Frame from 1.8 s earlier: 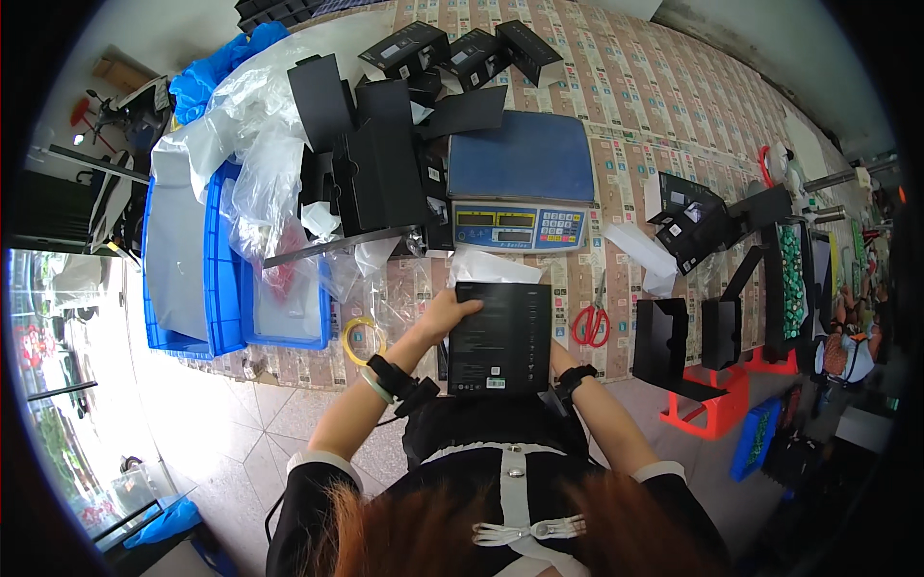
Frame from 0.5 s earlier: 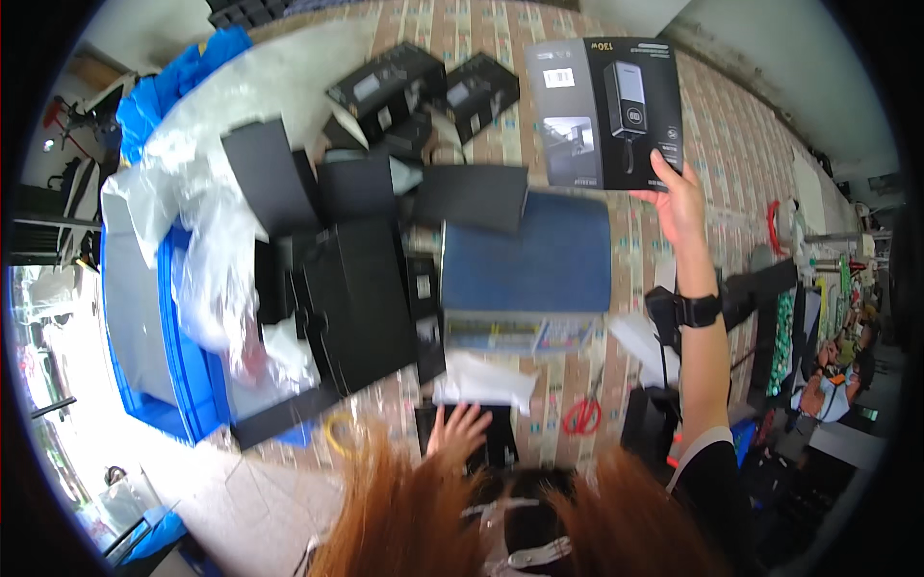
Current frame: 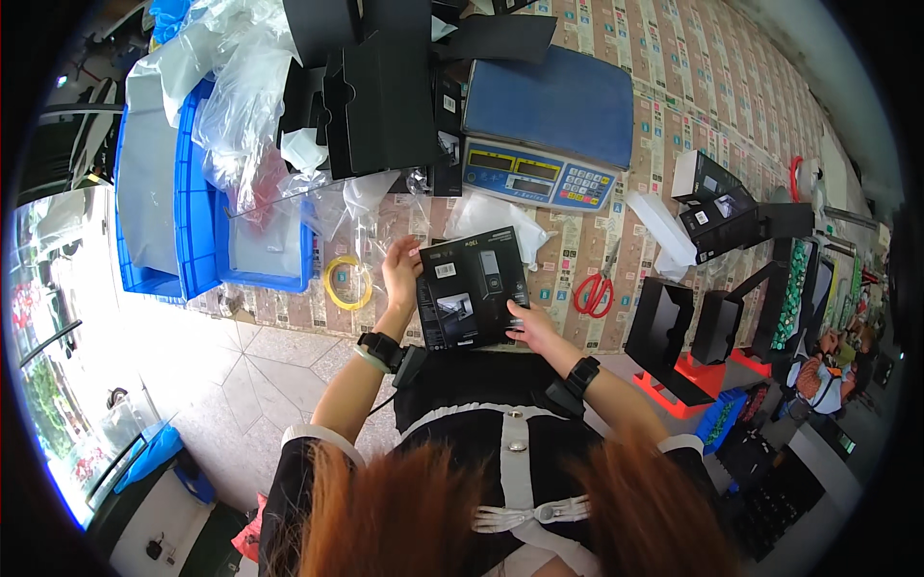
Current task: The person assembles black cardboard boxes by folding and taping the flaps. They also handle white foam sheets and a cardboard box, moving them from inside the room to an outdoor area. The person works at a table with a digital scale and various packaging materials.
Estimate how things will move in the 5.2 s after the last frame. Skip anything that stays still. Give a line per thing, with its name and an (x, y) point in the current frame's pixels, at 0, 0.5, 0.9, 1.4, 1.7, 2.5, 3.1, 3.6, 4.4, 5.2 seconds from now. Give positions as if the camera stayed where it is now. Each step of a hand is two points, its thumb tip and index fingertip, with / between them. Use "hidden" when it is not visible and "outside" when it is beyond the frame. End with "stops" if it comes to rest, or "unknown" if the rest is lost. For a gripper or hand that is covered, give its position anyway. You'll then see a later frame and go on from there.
black printed box sleeve: outside outside outside outside outside (447, 269) (466, 287) (472, 276) stops
black printed box sleeve: outside outside outside outside outside (474, 280) hidden hidden hidden hidden
left hand: (411, 251)/(414, 239) (483, 308)/(491, 279) (485, 324)/(494, 294) (485, 321)/(494, 292) (485, 306)/(488, 276) (428, 311)/(424, 298) (398, 308)/(393, 293) (482, 311)/(486, 281) (485, 328)/(488, 299) (483, 330)/(488, 300)
right hand: (510, 302)/(507, 304) (550, 38)/outside (480, 8)/outside outside (650, 30)/outside (474, 307)/(466, 287) (507, 275)/(481, 267) (553, 17)/(545, 0) outside outside

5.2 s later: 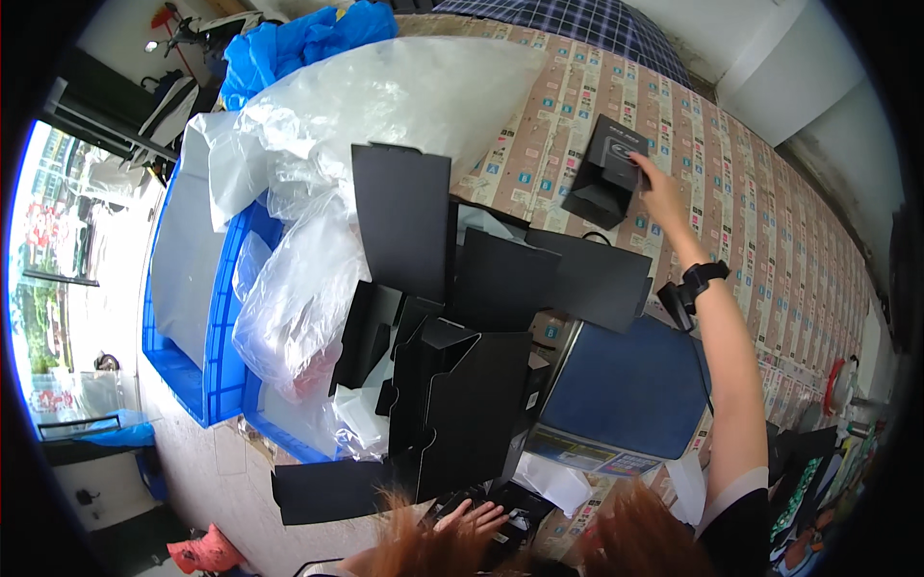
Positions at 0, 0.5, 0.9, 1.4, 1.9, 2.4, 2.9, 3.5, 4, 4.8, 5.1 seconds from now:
stack of flattened black printed sleeves: (491, 519) (491, 519) (491, 519) (491, 519) (493, 511) (483, 509) (509, 523) (543, 556) (565, 554) (559, 550) (572, 560)
black printed box sleeve: (531, 404) (531, 404) (531, 404) (545, 409) (491, 482) (480, 479) (504, 498) (550, 523) (557, 521) (547, 518) hidden
black printed box sleeve: (743, 479) (743, 479) (743, 479) (743, 479) (743, 479) (743, 479) (743, 479) (743, 479) (743, 479) (705, 537) (574, 545)
closed black box with white logo: (606, 172) (653, 218) stops
left hand: (491, 539)/(505, 519) (497, 530)/(510, 509) (492, 519)/(501, 502) (488, 503)/(467, 469) (470, 484)/(453, 454) (471, 491)/(431, 465) (463, 486)/(457, 463) (498, 550)/(526, 512) (528, 550)/(544, 521) (530, 551)/(530, 531) (538, 547)/(550, 535)
right hand: (647, 189)/(633, 155) (729, 244)/(719, 203) (556, 518)/(569, 494) (544, 484)/(556, 463) (509, 527)/(510, 527) (499, 516)/(535, 505) (521, 544)/(524, 527) (558, 563)/(578, 544) (571, 564)/(581, 534) (686, 565)/(705, 549) (550, 566)/(561, 552)

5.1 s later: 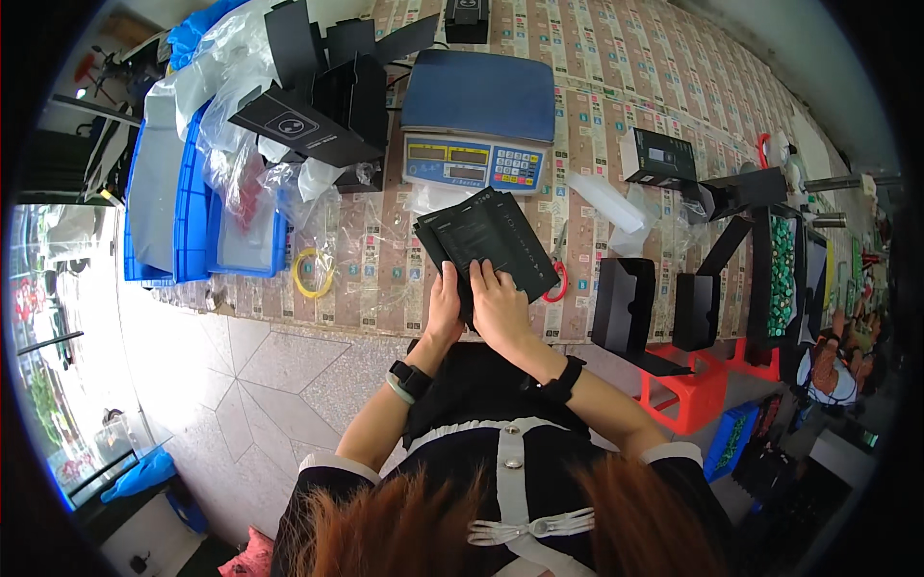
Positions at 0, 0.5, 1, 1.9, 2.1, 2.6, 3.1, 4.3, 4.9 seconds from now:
stack of flattened black printed sleeves: (485, 251) (400, 311) (355, 301) (340, 303) stops
black printed box sleeve: (488, 248) (418, 302) (384, 298) (375, 290) stops
black folding box with lid flap: (335, 115) (335, 115) (357, 106) (422, 303) (413, 293) (407, 281) (422, 270) stops
left hand: (455, 265)/(468, 257) (403, 314)/(409, 302) (379, 300)/(389, 293) (384, 269)/(391, 260) (423, 311)/(423, 291) (437, 314)/(414, 308) (411, 312)/(412, 306) (402, 291)/(416, 285) (374, 305)/(387, 296)
right hand: (484, 296)/(479, 262) (458, 275)/(463, 232) (366, 141)/(370, 119) (457, 326)/(457, 322) (451, 296)/(446, 274) (447, 288)/(440, 260) (465, 271)/(465, 255) (459, 271)/(460, 261) (467, 264)/(465, 258)

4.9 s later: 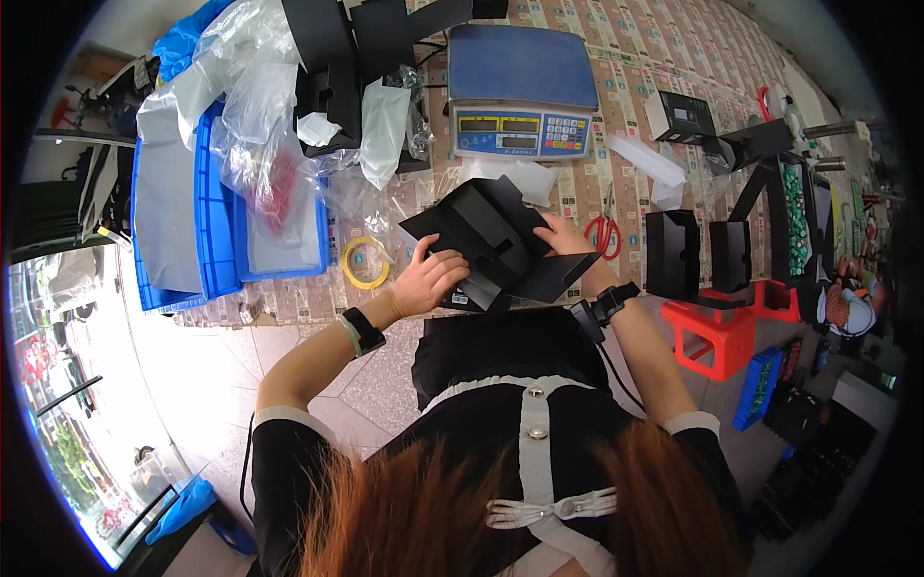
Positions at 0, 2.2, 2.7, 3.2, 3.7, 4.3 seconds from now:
black folding box with lid flap: (488, 242) (543, 184) (543, 158) (580, 124) (565, 139) (577, 135)
black cardboard insert: (484, 242) (335, 238) stops
left hand: (452, 282)/(467, 271) (496, 261)/(505, 167) (524, 188)/(487, 150) (607, 195)/(530, 116) (572, 189)/(511, 116) (540, 150)/(489, 78)
right hand: (532, 231)/(527, 226) (629, 156)/(575, 167) (565, 183)/(574, 177) (583, 167)/(658, 132) (577, 162)/(660, 109) (646, 152)/(632, 135)

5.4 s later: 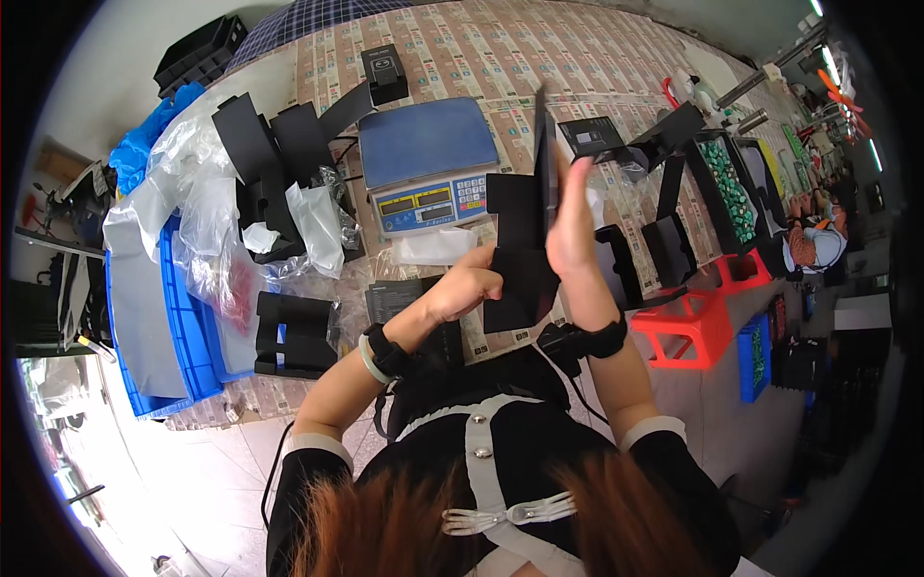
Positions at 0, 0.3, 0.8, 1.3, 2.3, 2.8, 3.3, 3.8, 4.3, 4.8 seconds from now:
black folding box with lid flap: (527, 238) (511, 241) (483, 256) (519, 283) (561, 262) stops
black folding box with lid flap: (618, 267) (618, 267) (618, 267) (629, 268) (561, 239) (558, 248) (542, 270) (504, 280) (514, 265) (513, 257)
left hand: (491, 293)/(521, 252) (431, 297)/(465, 273) (421, 232)/(415, 210) (461, 259)/(448, 235) (492, 246)/(499, 234) (472, 219)/(496, 214) (485, 250)/(510, 260) (444, 272)/(469, 279) (454, 264)/(479, 273) (463, 258)/(463, 252)
right hand: (582, 160)/(546, 142) (558, 202)/(595, 125) (577, 266)/(574, 262) (602, 285)/(631, 261) (580, 276)/(560, 245) (585, 302)/(542, 260) (541, 325)/(543, 301) (489, 340)/(482, 325) (500, 320)/(487, 297) (509, 284)/(497, 271)

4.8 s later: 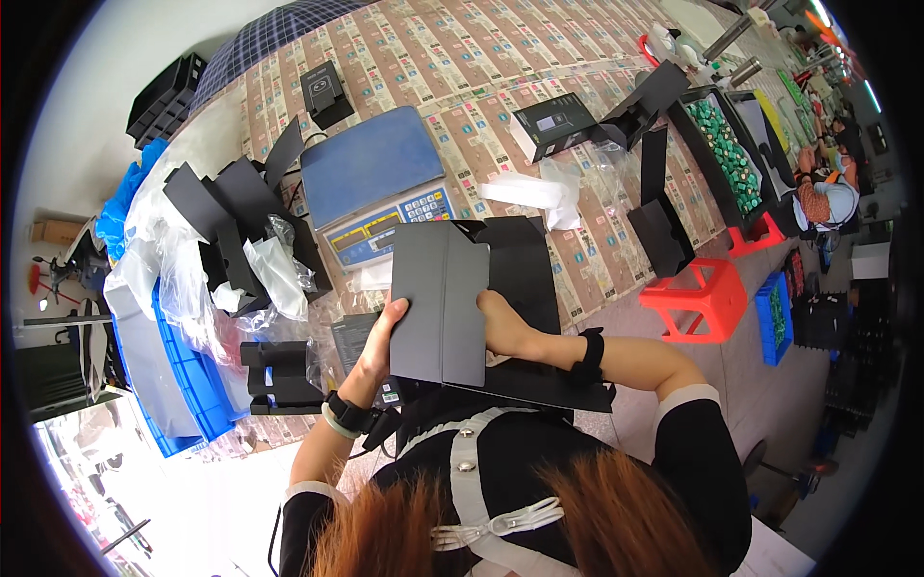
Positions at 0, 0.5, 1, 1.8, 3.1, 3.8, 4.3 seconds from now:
black folding box with lid flap: (442, 304) (468, 301) (395, 285) (511, 233) (571, 173) (587, 165) (640, 236)
black cardboard insert: hidden hidden (516, 203) hidden (483, 211) stops
left hand: (402, 302)/(413, 285) (424, 297)/(423, 260) (368, 280)/(356, 253) (490, 251)/(456, 217) (542, 250)/(536, 196) (499, 198)/(485, 144) (583, 342)/(593, 327)
right hand: (451, 325)/(442, 309) (486, 304)/(469, 293) (530, 215)/(548, 170) (550, 241)/(558, 209) (589, 193)/(641, 140) (625, 154)/(614, 153) (664, 224)/(679, 165)

